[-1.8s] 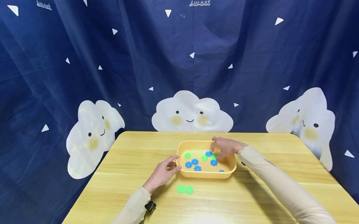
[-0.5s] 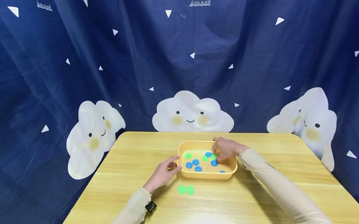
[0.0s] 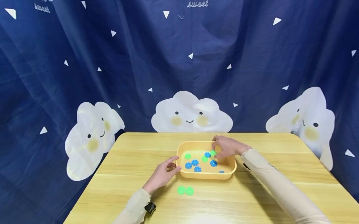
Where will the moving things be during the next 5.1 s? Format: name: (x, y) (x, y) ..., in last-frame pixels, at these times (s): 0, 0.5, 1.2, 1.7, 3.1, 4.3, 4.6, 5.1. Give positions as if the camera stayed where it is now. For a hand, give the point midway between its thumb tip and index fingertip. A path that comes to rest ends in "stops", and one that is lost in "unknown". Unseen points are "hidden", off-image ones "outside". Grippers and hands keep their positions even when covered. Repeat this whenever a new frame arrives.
green plastic snowflake disc: (213, 153) (212, 148) (211, 150) (213, 154) (214, 164) (210, 172) (208, 175) (206, 176)
right hand: (214, 155) (212, 150) (212, 153) (213, 156) (214, 167) (210, 175) (208, 176) (208, 180)

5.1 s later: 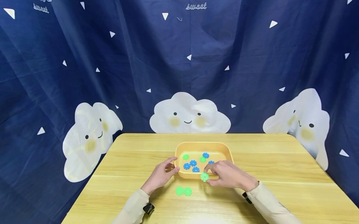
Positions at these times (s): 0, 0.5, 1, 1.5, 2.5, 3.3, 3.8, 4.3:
green plastic snowflake disc: (205, 177) (201, 182) (199, 185) (198, 190) stops
right hand: (207, 181) (201, 184) (198, 188) (198, 193) (198, 194) (199, 195) (198, 194) (201, 179)

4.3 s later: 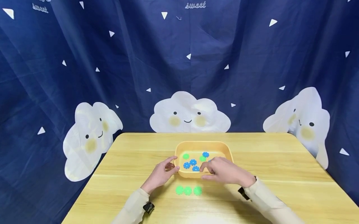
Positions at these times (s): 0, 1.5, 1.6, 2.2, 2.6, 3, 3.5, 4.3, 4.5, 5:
green plastic snowflake disc: (203, 159) (203, 159) (203, 159) (203, 159) (203, 159) (202, 158) (203, 154) (204, 154) stops
right hand: (201, 178) (203, 159) (202, 159) (204, 159) (204, 159) (204, 160) (205, 156) (205, 156) stops

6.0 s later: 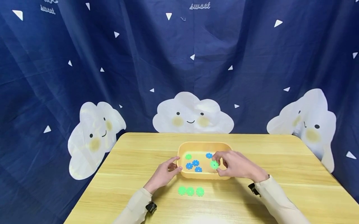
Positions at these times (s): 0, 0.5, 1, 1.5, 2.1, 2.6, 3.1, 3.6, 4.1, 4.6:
green plastic snowflake disc: (214, 165) (215, 170) (215, 177) (214, 184) (211, 189) (211, 189) (211, 193) stops
right hand: (216, 167) (216, 173) (216, 180) (214, 187) (210, 191) (211, 191) (210, 195) stops

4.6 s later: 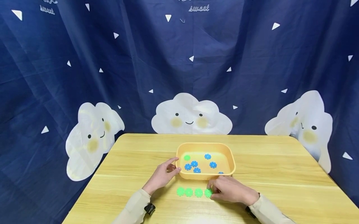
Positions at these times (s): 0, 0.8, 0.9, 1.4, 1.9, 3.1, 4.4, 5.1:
right hand: (210, 197) (210, 198) (209, 198) (209, 193) (213, 185) (217, 169) (208, 155) (202, 152)

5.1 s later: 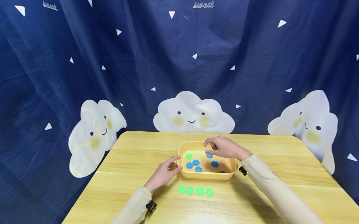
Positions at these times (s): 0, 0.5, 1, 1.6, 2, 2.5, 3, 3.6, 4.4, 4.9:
green plastic snowflake disc: (188, 156) (188, 156) (188, 156) (188, 156) (188, 156) (188, 156) (189, 157) (189, 155) (198, 150) (203, 152)
right hand: (204, 151) (199, 151) (194, 152) (190, 153) (188, 155) (187, 158) (187, 160) (190, 157) (197, 153) (202, 155)

